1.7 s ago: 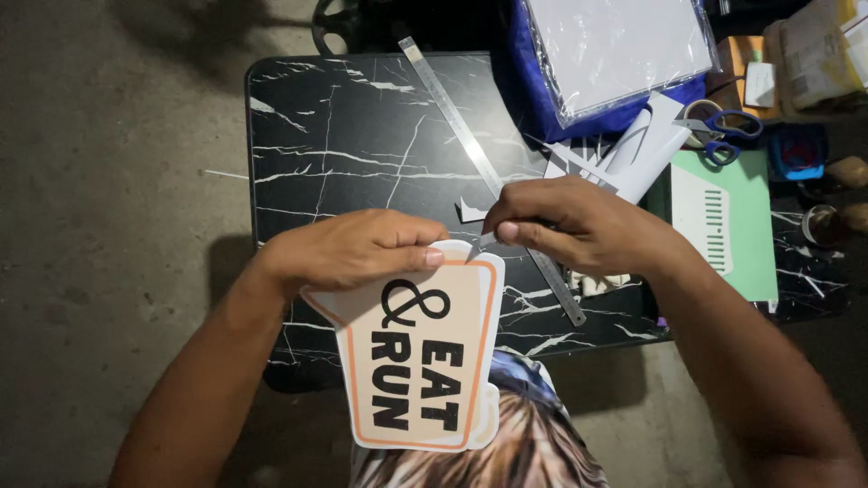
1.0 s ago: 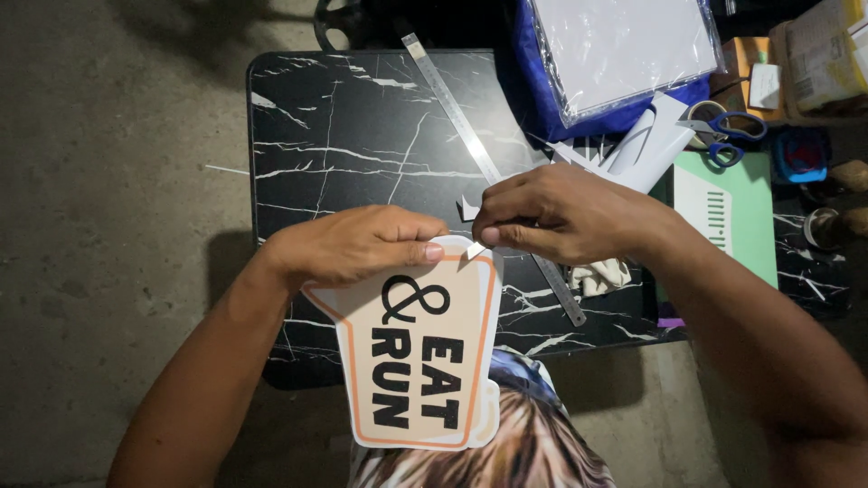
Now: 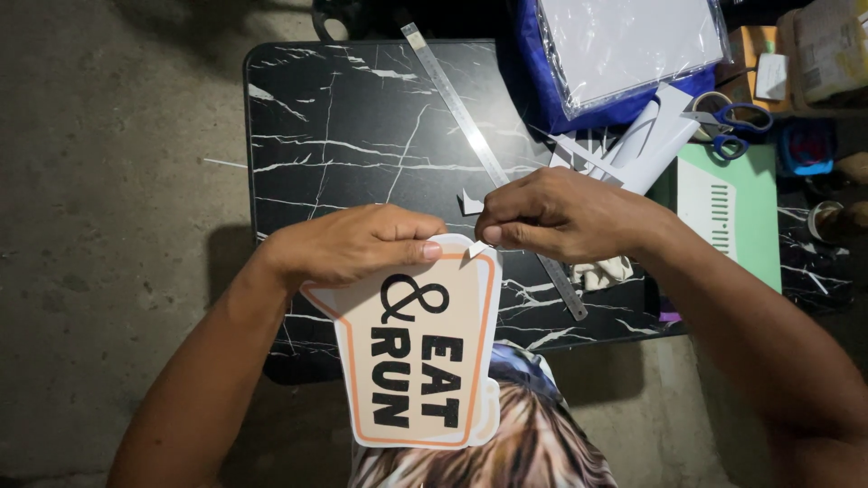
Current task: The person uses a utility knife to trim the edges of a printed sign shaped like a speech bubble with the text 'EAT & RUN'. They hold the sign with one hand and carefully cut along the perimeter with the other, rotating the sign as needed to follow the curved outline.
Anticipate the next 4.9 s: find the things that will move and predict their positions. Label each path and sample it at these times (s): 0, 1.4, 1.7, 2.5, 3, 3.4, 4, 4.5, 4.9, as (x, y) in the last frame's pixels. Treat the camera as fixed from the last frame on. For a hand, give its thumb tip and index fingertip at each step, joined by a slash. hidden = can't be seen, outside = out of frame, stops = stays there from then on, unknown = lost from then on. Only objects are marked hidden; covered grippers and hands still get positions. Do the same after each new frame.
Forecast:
left hand: (441, 248)/(421, 276) (435, 250)/(416, 275) (430, 248)/(433, 273) (425, 246)/(420, 277) (424, 245)/(421, 277) (424, 249)/(424, 278) (424, 253)/(419, 284) stops
right hand: (489, 238)/(503, 239) (489, 240)/(496, 246) (492, 242)/(491, 245) (483, 235)/(493, 237) (480, 237)/(487, 236) (478, 237)/(487, 237) (480, 240)/(491, 243) (484, 245)/(486, 246) (486, 249)/(482, 248)

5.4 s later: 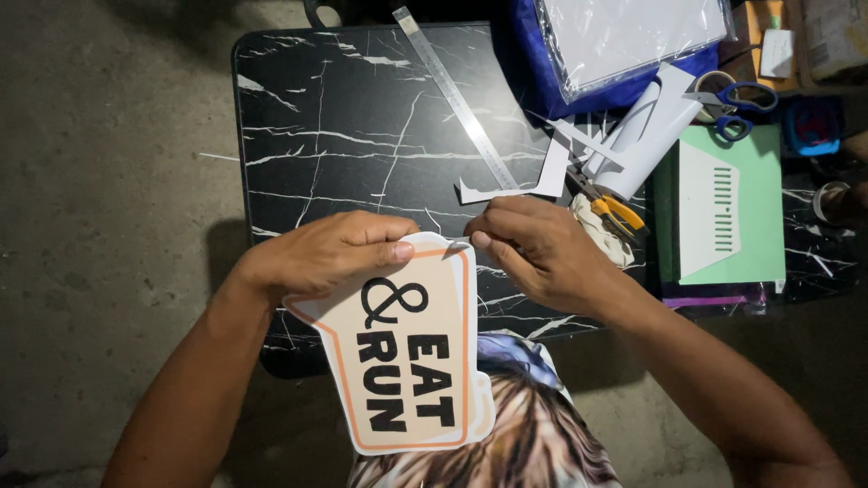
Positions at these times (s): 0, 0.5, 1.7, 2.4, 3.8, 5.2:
speech bubble 'EAT & RUN' sign: (397, 343) (396, 343) (391, 341) (386, 341) stops
yellow and black utility knife: (460, 244) (458, 245) (452, 255) (448, 278) (445, 321) (463, 334)
left hand: (412, 249)/(414, 277) (409, 247)/(418, 274) (400, 244)/(398, 273) (391, 242)/(385, 271) (373, 240)/(389, 260) (377, 242)/(391, 267)
right hand: (478, 239)/(475, 238) (478, 239)/(474, 238) (470, 257)/(466, 254) (463, 278)/(460, 273) (461, 321)/(456, 315) (475, 327)/(473, 334)

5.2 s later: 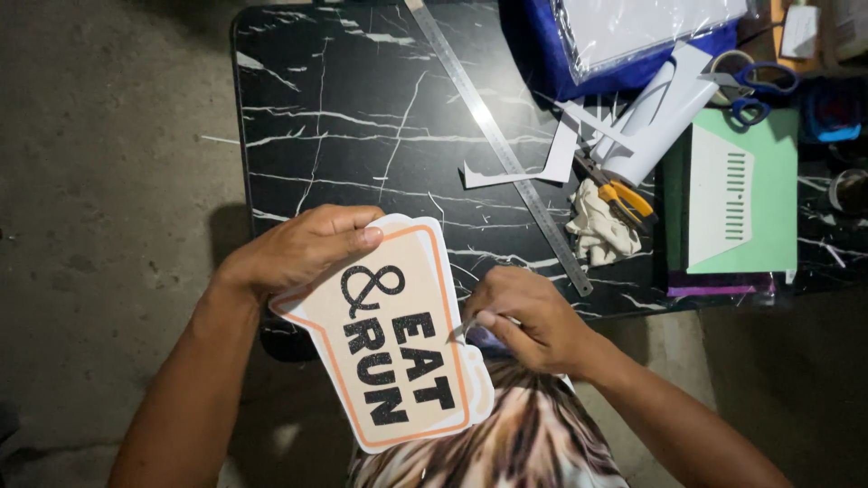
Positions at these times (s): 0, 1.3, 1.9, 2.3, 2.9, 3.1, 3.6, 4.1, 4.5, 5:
speech bubble 'EAT & RUN' sign: (384, 332) (379, 342) (422, 307) (434, 349) (434, 365) (435, 369) (435, 373) stops
yellow and black utility knife: (468, 325) (535, 171) (566, 278) (595, 250) (666, 329) (617, 361) (557, 364) stops
left hand: (381, 230)/(395, 255) (391, 243)/(377, 265) (336, 257)/(363, 234) (350, 340)/(372, 292) (344, 375)/(394, 292) (341, 378)/(380, 328) (340, 383)/(377, 339) (341, 392)/(381, 343) (343, 392)/(384, 354) (342, 389)/(382, 354)
right hand: (480, 319)/(479, 325) (509, 164)/(512, 196) (531, 290)/(522, 273) (594, 256)/(582, 205) (643, 349)/(617, 257) (589, 378)/(572, 311) (518, 345)/(549, 312) (519, 346)/(550, 317) stops

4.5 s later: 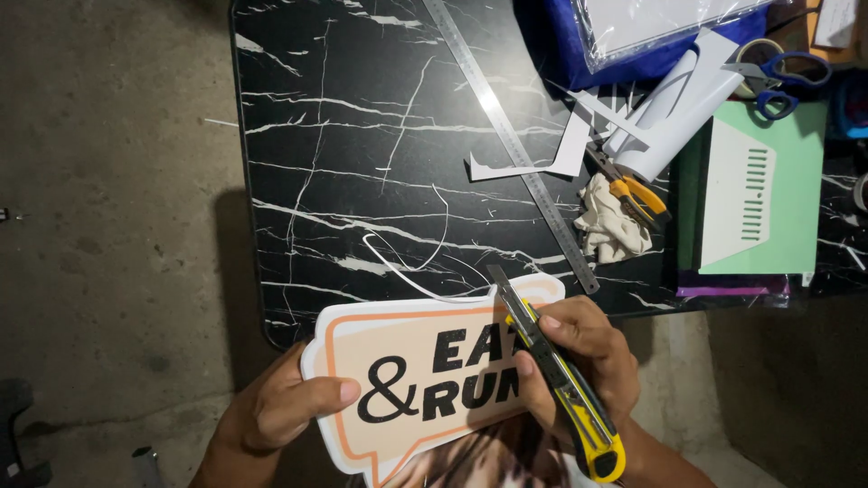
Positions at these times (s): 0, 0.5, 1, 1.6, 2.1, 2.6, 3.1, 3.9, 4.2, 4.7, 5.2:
speech bubble 'EAT & RUN' sign: (437, 374) (436, 374) (434, 374) (433, 373) (432, 371) (433, 370) (433, 373) (437, 363) (445, 371) (434, 358) (372, 303)
yellow and black utility knife: (559, 373) (559, 375) (558, 372) (556, 372) (557, 373) (558, 373) (562, 378) (643, 272) (570, 282) (613, 221) (549, 319)
left hand: (343, 387)/(385, 349) (342, 384)/(383, 348) (342, 383)/(382, 341) (341, 381)/(385, 341) (341, 381)/(385, 336) (339, 379)/(384, 334) (339, 378)/(385, 332) (343, 358)/(387, 317) (348, 363)/(393, 326) (341, 349)/(391, 313) (255, 210)/(404, 176)
right hand: (522, 349)/(555, 321) (522, 349)/(552, 323) (522, 348)/(549, 325) (520, 347)/(546, 323) (522, 349)/(543, 324) (519, 348)/(545, 326) (524, 352)/(541, 326) (598, 268)/(611, 239) (514, 312)/(520, 263) (558, 205)/(569, 178) (496, 315)/(520, 286)

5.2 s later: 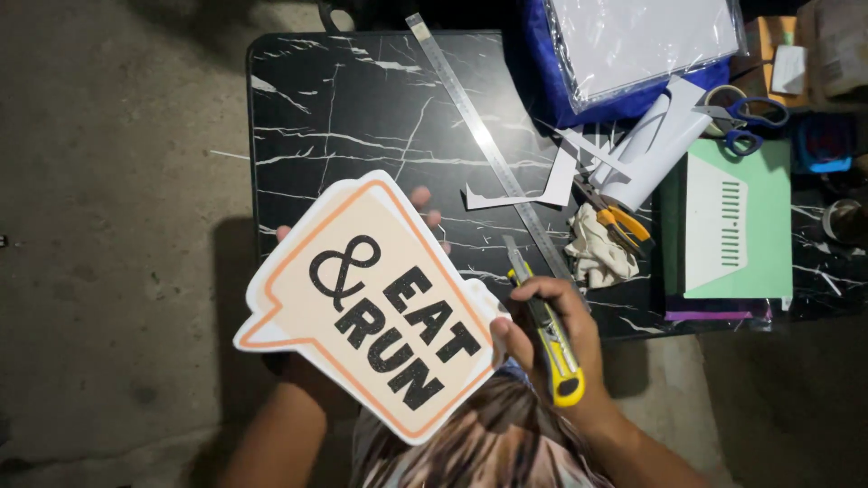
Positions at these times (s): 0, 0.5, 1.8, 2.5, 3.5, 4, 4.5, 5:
speech bubble 'EAT & RUN' sign: (382, 309) (393, 318) (407, 322) stops
yellow and black utility knife: (547, 325) (581, 293) (492, 309) (491, 312) stops
left hand: (281, 219)/(414, 192) (309, 227)/(378, 183) (351, 222)/(427, 196) (351, 222)/(427, 197) (347, 225)/(420, 200) (348, 225)/(415, 201) (341, 228)/(411, 203) (339, 229)/(406, 201)
right hand: (497, 323)/(519, 295) (569, 273)/(569, 268) (500, 303)/(493, 303) (494, 306)/(492, 308) (496, 310)/(498, 310) (495, 308)/(494, 310) stops

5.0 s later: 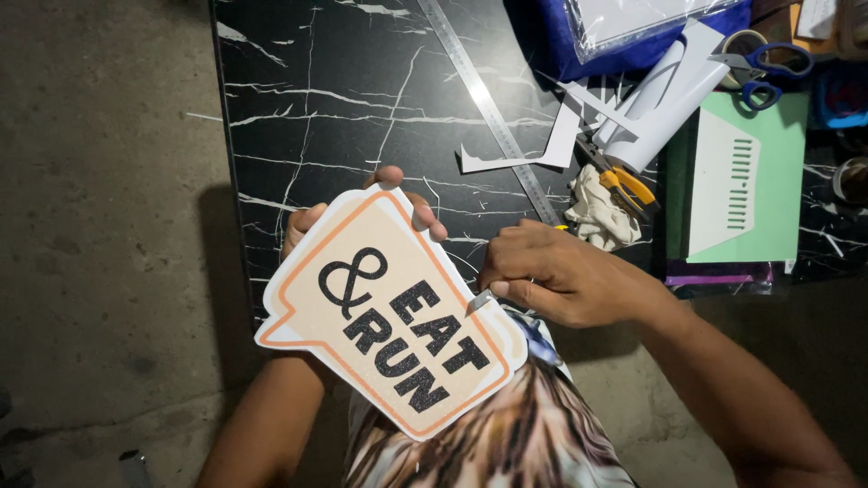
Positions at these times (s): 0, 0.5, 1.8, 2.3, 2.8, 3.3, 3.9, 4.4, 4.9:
left hand: (318, 212)/(393, 177) (312, 212)/(389, 179) (312, 220)/(379, 184) (310, 220)/(377, 187) (311, 223)/(377, 186) (308, 220)/(374, 184) (307, 223)/(370, 185) stops
right hand: (496, 291)/(489, 291) (498, 291)/(488, 292) (495, 294)/(490, 296) (494, 296)/(492, 300) (495, 297)/(495, 299) (497, 297)/(500, 299) (499, 302)/(498, 303) (501, 303)/(504, 305) (501, 304)/(504, 308)

